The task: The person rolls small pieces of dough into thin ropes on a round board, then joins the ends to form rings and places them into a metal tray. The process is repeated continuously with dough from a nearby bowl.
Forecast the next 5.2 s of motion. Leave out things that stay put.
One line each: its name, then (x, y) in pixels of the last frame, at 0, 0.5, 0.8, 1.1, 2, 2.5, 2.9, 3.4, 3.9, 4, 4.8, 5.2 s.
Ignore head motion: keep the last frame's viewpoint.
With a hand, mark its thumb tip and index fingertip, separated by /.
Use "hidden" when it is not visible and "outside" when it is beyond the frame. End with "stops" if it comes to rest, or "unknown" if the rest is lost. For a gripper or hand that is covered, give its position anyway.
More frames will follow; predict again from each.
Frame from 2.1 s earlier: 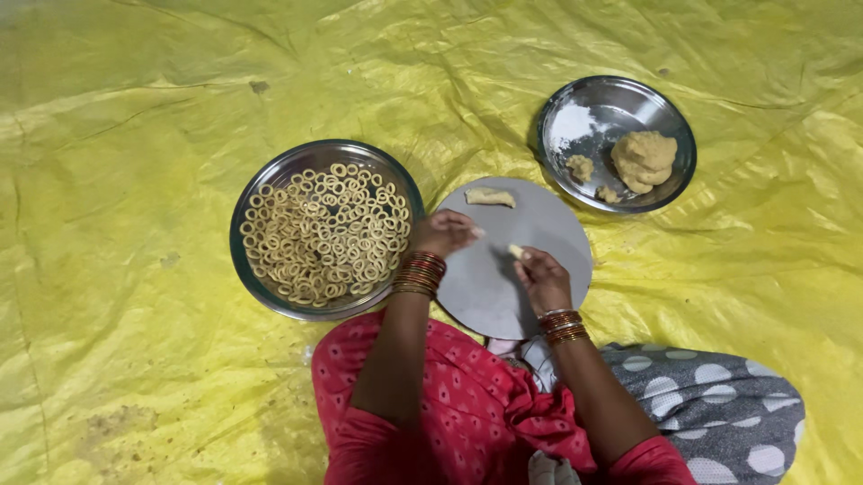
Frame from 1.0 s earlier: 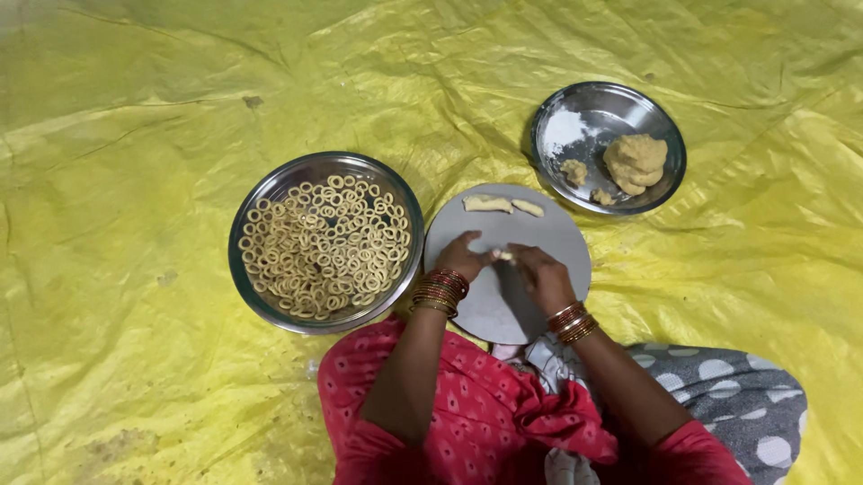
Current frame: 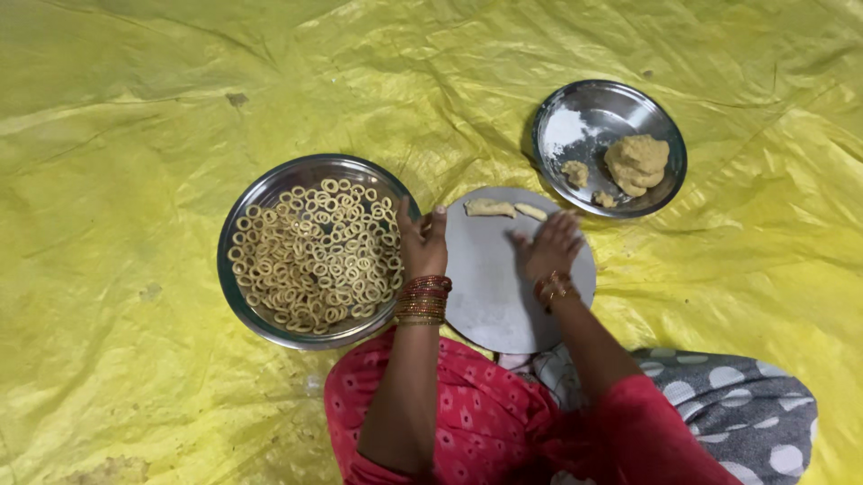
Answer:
thin dough rope: (519, 261) (519, 255) (524, 257) (518, 254) (503, 246) (513, 250) (500, 282) (513, 284) (528, 265) (518, 289) (529, 264) (522, 291)
left hand: (443, 208)/(404, 198) (428, 205)/(398, 202) (421, 200)/(395, 195) (418, 198)/(397, 194) (419, 200)/(402, 197) (422, 203)/(404, 198) stops
right hand: (511, 228)/(561, 210) (495, 260)/(545, 239) (501, 261)/(553, 240) (469, 318)/(510, 277) (484, 245)/(528, 217) (493, 243)/(534, 214) (476, 319)/(509, 276) (487, 322)/(523, 283) (511, 276)/(556, 245) (498, 320)/(537, 283) (518, 274)/(560, 243) (503, 331)/(541, 291)

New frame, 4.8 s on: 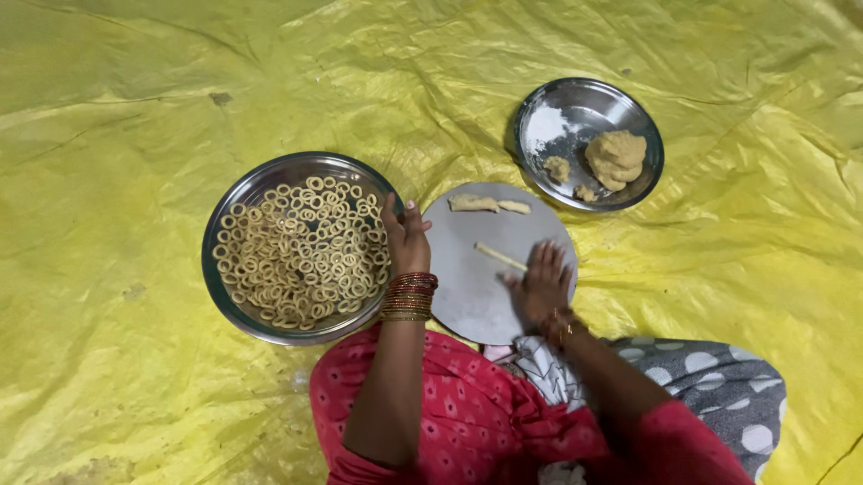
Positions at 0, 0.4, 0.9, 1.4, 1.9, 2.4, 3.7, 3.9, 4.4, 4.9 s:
thin dough rope: (512, 263) (506, 290) (527, 244) (520, 279) (516, 272) (511, 265) (502, 278) (501, 279) (500, 288) (501, 292)
left hand: (410, 203)/(391, 199) (410, 201)/(394, 197) (414, 202)/(397, 198) (416, 202)/(400, 198) (418, 202)/(401, 196) (415, 203)/(401, 198) (415, 204)/(401, 199) (418, 206)/(402, 202) (420, 208)/(408, 203) (426, 207)/(410, 202)
right hand: (503, 273)/(542, 242) (489, 329)/(525, 289) (503, 254)/(542, 228) (452, 276)/(483, 236) (453, 262)/(485, 224) (446, 257)/(477, 221) (453, 291)/(490, 255) (457, 291)/(494, 254) (459, 313)/(495, 273) (459, 323)/(494, 281)

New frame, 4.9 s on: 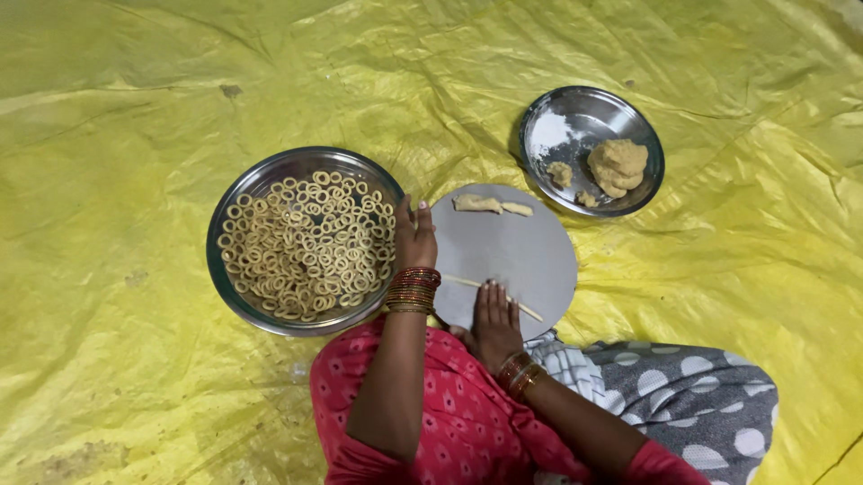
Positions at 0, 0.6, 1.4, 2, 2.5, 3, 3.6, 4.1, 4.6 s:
thin dough rope: (495, 290) (507, 259) (504, 257) (511, 246) (512, 247) (501, 262) (501, 254) (493, 266) (509, 271)
right hand: (453, 320)/(487, 279) (486, 304)/(520, 266) (502, 288)/(542, 257) (511, 268)/(553, 242) (509, 267)/(553, 245) (491, 302)/(527, 269) (484, 276)/(523, 246) (506, 306)/(527, 273) (565, 288)/(565, 287)

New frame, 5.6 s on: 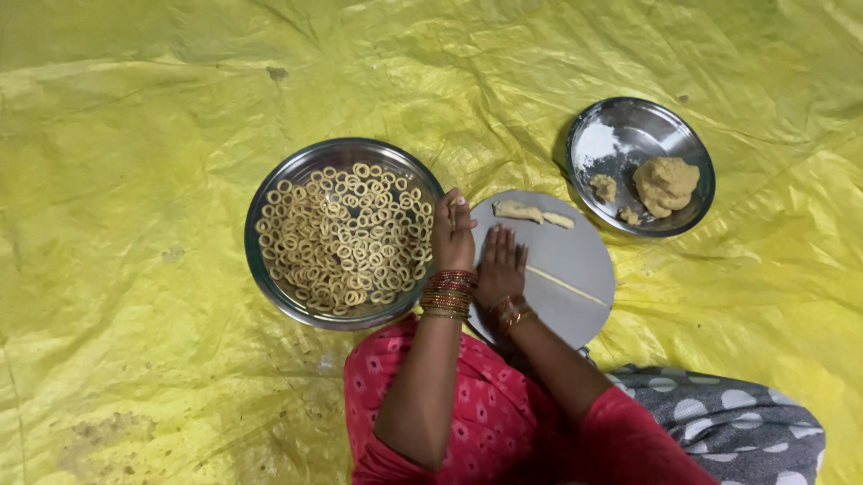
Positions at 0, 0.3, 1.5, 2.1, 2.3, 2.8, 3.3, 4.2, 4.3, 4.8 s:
thin dough rope: (542, 273) (531, 292) (526, 305) (528, 309) (537, 284) (536, 281) (537, 285) (525, 316) (525, 304) (534, 289)
right hand: (468, 272)/(494, 236) (470, 294)/(488, 250) (454, 311)/(482, 265) (465, 303)/(486, 259) (477, 263)/(511, 228) (479, 261)/(513, 228) (481, 258)/(518, 227) (461, 326)/(493, 286) (465, 311)/(497, 270) (473, 308)/(509, 273)

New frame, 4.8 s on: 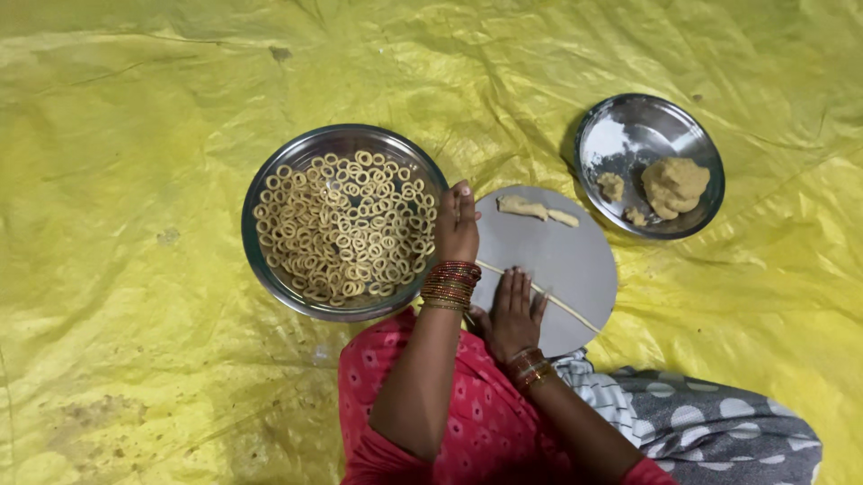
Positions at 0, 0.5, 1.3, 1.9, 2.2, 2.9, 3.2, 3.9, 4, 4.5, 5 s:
thin dough rope: (537, 287) (539, 278) (526, 295) (541, 263) (542, 265) (533, 275) (542, 257) (544, 251) (544, 256) (543, 264) (539, 271)
left hand: (465, 189)/(466, 183) (457, 189)/(459, 182) (460, 185)/(459, 179) (453, 185)/(454, 178) (455, 186)/(454, 180) (450, 183)/(454, 177) (443, 187)/(444, 182) (455, 194)/(455, 191) stops
right hand: (474, 305)/(512, 270) (477, 287)/(515, 253) (460, 304)/(477, 262) (450, 284)/(469, 246) (462, 263)/(484, 225) (457, 288)/(475, 248) (469, 250)/(494, 210) (508, 252)/(552, 226) (503, 261)/(546, 234) (526, 270)/(566, 243) (515, 287)/(553, 257)

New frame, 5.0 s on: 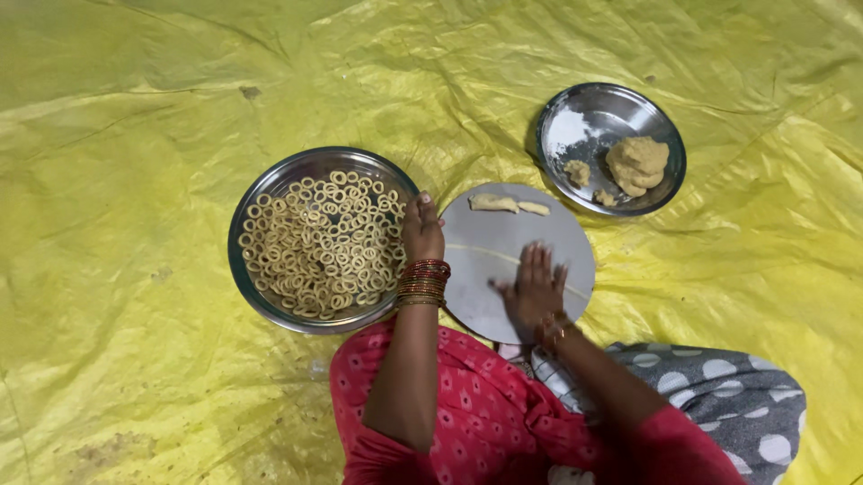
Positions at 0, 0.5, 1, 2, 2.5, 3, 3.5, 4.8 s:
thin dough rope: (518, 261) (515, 278) (520, 254) (521, 247) (521, 240) (521, 252) (510, 264) (520, 273)
left hand: (425, 198)/(429, 196) (427, 199)/(431, 197) (430, 198)/(432, 196) (428, 197)/(433, 200) (426, 197)/(429, 200) (433, 204)/(434, 207) (450, 250)/(454, 233) (508, 263)/(498, 245)
right hand: (496, 280)/(530, 247) (491, 308)/(527, 273) (489, 268)/(527, 236) (503, 256)/(542, 232) (513, 247)/(553, 222) (515, 254)/(555, 232) (535, 297)/(566, 259) (523, 275)/(515, 270)

